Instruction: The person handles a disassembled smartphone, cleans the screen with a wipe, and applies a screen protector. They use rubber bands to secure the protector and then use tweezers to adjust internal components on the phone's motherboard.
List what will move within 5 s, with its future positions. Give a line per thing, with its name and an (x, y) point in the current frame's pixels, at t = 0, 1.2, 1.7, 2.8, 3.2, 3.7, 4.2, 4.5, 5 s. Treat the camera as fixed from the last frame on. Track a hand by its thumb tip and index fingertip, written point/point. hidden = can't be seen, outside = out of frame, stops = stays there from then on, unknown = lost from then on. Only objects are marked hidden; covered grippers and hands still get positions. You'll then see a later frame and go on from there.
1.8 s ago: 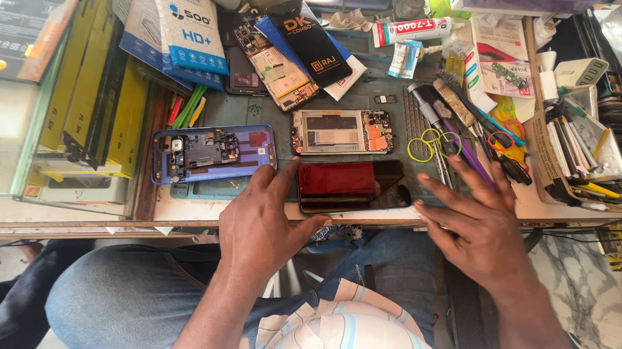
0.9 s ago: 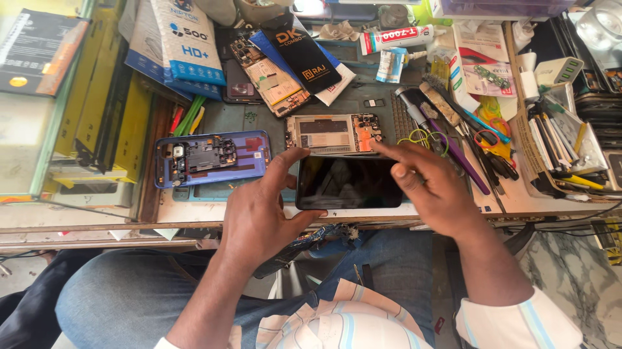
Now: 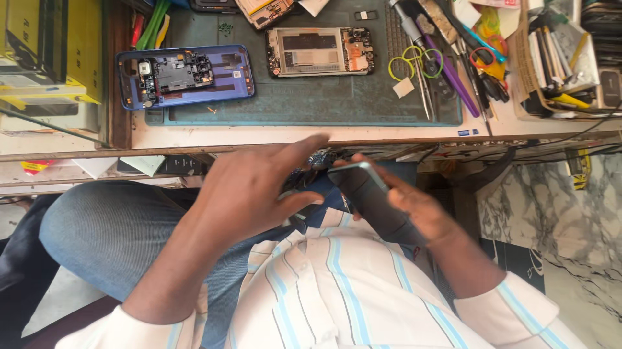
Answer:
black-screen smartphone: (377, 204) (333, 237) (415, 266) (412, 267) (461, 291) (406, 204) (365, 203) (354, 215) (333, 178)
left hand: (319, 203)/(322, 133) (289, 217)/(290, 175) (288, 213)/(288, 173) (289, 209)/(291, 173) (285, 215)/(289, 178) (290, 211)/(296, 172) (310, 210)/(309, 112) (301, 233)/(333, 141) (297, 204)/(301, 125)
right hand: (388, 189)/(352, 159) (376, 226)/(312, 218) (435, 265)/(393, 247) (441, 270)/(383, 242) (467, 294)/(438, 270) (491, 160)/(383, 148) (425, 142)/(335, 155) (398, 144)/(319, 180) (404, 124)/(349, 159)

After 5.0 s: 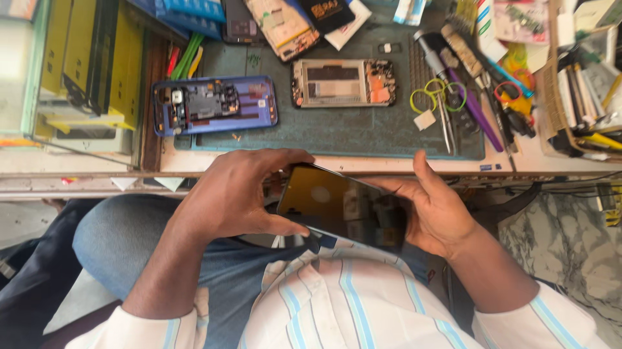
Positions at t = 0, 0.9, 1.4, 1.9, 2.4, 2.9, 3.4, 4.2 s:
black-screen smartphone: (344, 207) (338, 131) stops
left hand: (304, 237)/(312, 156) (307, 165)/(291, 97) (311, 167)/(289, 95) (225, 164)/(200, 133) outside outside outside outside
right hand: (420, 156)/(362, 184) (378, 166)/(400, 93) (380, 160)/(408, 98) (406, 147)/(435, 87) (412, 138)/(427, 114) (408, 134)/(422, 114) (407, 136)/(418, 118) (408, 136)/(416, 125)

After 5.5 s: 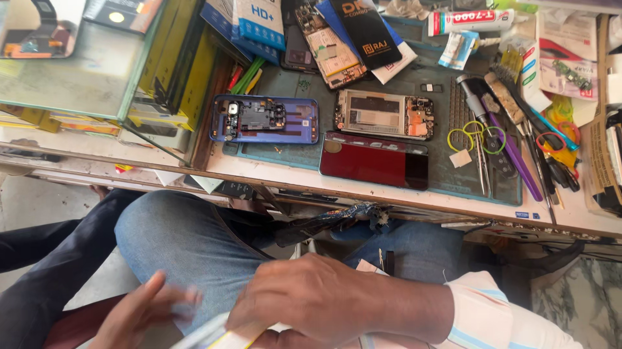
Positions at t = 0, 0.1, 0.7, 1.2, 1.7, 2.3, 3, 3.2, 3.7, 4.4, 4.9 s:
yellow and white screen protector box: (219, 335) (235, 340) (232, 286) (259, 289) (252, 287) (245, 289) (246, 300) (239, 292) (230, 288) hidden hidden
white protective sleeve: hidden hidden hidden hidden hidden hidden hidden hidden hidden (354, 264) (326, 252)
left hand: (171, 286)/(188, 270) (200, 316)/(214, 268) (262, 301)/(198, 239) (277, 310)/(245, 241) (275, 308)/(244, 234) (273, 310)/(240, 240) (276, 342)/(244, 257) (278, 327)/(238, 250) (271, 311)/(238, 237) (31, 78)/outside unknown
right hand: (256, 336)/(241, 315) (255, 334)/(239, 318) (253, 283)/(246, 249) (276, 280)/(265, 252) (274, 271)/(263, 250) (270, 286)/(262, 256) (296, 319)/(294, 280) (279, 295)/(278, 278) (276, 286)/(280, 277) (413, 232)/(413, 219) (393, 233)/(385, 222)

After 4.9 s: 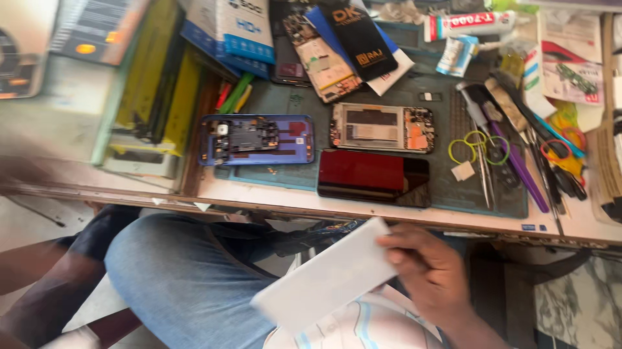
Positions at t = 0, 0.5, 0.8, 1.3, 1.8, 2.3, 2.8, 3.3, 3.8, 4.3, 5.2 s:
white protective sleeve: (326, 276) (313, 289) (337, 273) (357, 177) (444, 190) (419, 184) (390, 182) (489, 215) (283, 291) (273, 290) outside
right hand: (395, 256)/(386, 244) (338, 291)/(336, 236) (340, 322)/(312, 264) (358, 211)/(332, 166) (451, 227)/(422, 179) (421, 224)/(387, 172) (394, 219)/(358, 177) (489, 260)/(447, 201) (298, 330)/(262, 296) (298, 318)/(272, 274) (336, 261)/(330, 241)

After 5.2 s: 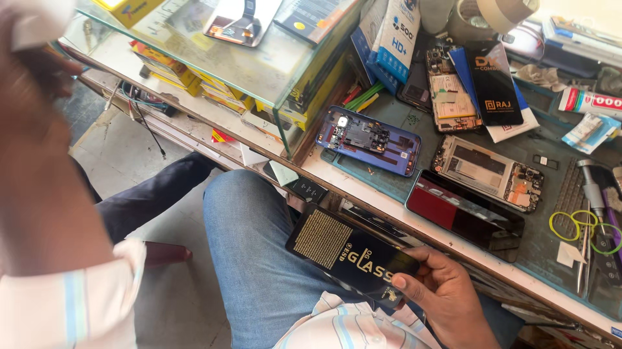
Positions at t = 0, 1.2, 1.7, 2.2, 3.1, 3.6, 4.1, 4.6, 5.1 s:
white protective sleeve: (39, 19) (204, 26) (204, 26) hidden hidden hidden hidden hidden hidden
black screen protector labeled GLASS: (352, 258) (397, 250) (456, 238) (464, 217) (462, 212) (458, 225) (383, 284) (381, 287) (484, 215)
left hand: (18, 27)/(55, 40) (386, 248)/(382, 237) (411, 255)/(408, 228) (416, 226)/(411, 180) (413, 213)/(418, 188) (412, 225)/(414, 201) (328, 277)/(324, 233) (331, 281)/(332, 257) (382, 285)/(386, 262)
right hand: (400, 278)/(397, 259) (435, 257)/(431, 221) (446, 283)/(489, 209) (473, 256)/(488, 193) (520, 254)/(539, 221) (488, 277)/(501, 257) (428, 344)/(436, 317) (393, 329)/(402, 271) (500, 240)/(500, 194)

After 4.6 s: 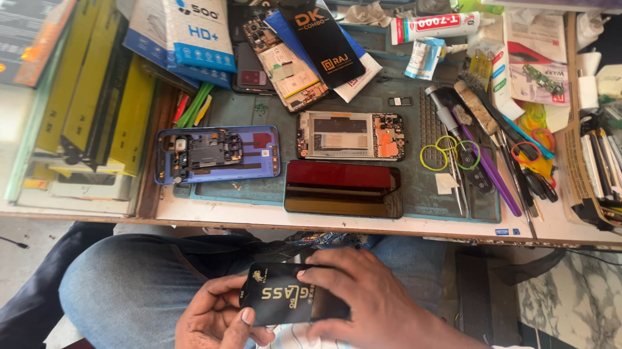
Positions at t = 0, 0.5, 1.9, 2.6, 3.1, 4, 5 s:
black screen protector labeled GLASS: (296, 294) (356, 188) (354, 136) (342, 181) (353, 153) (226, 315) (361, 126)
left hand: (247, 309)/(244, 279) (294, 293)/(296, 262) (276, 284)/(276, 259) (281, 285)/(281, 257) (256, 283)/(257, 256) (166, 319)/(176, 310) (230, 297)/(234, 274)
right hand: (313, 339)/(304, 275) (378, 207)/(362, 161) (366, 156)/(354, 107) (358, 193)/(336, 148) (365, 180)/(351, 131) (264, 305)/(244, 279) (383, 150)/(388, 124)

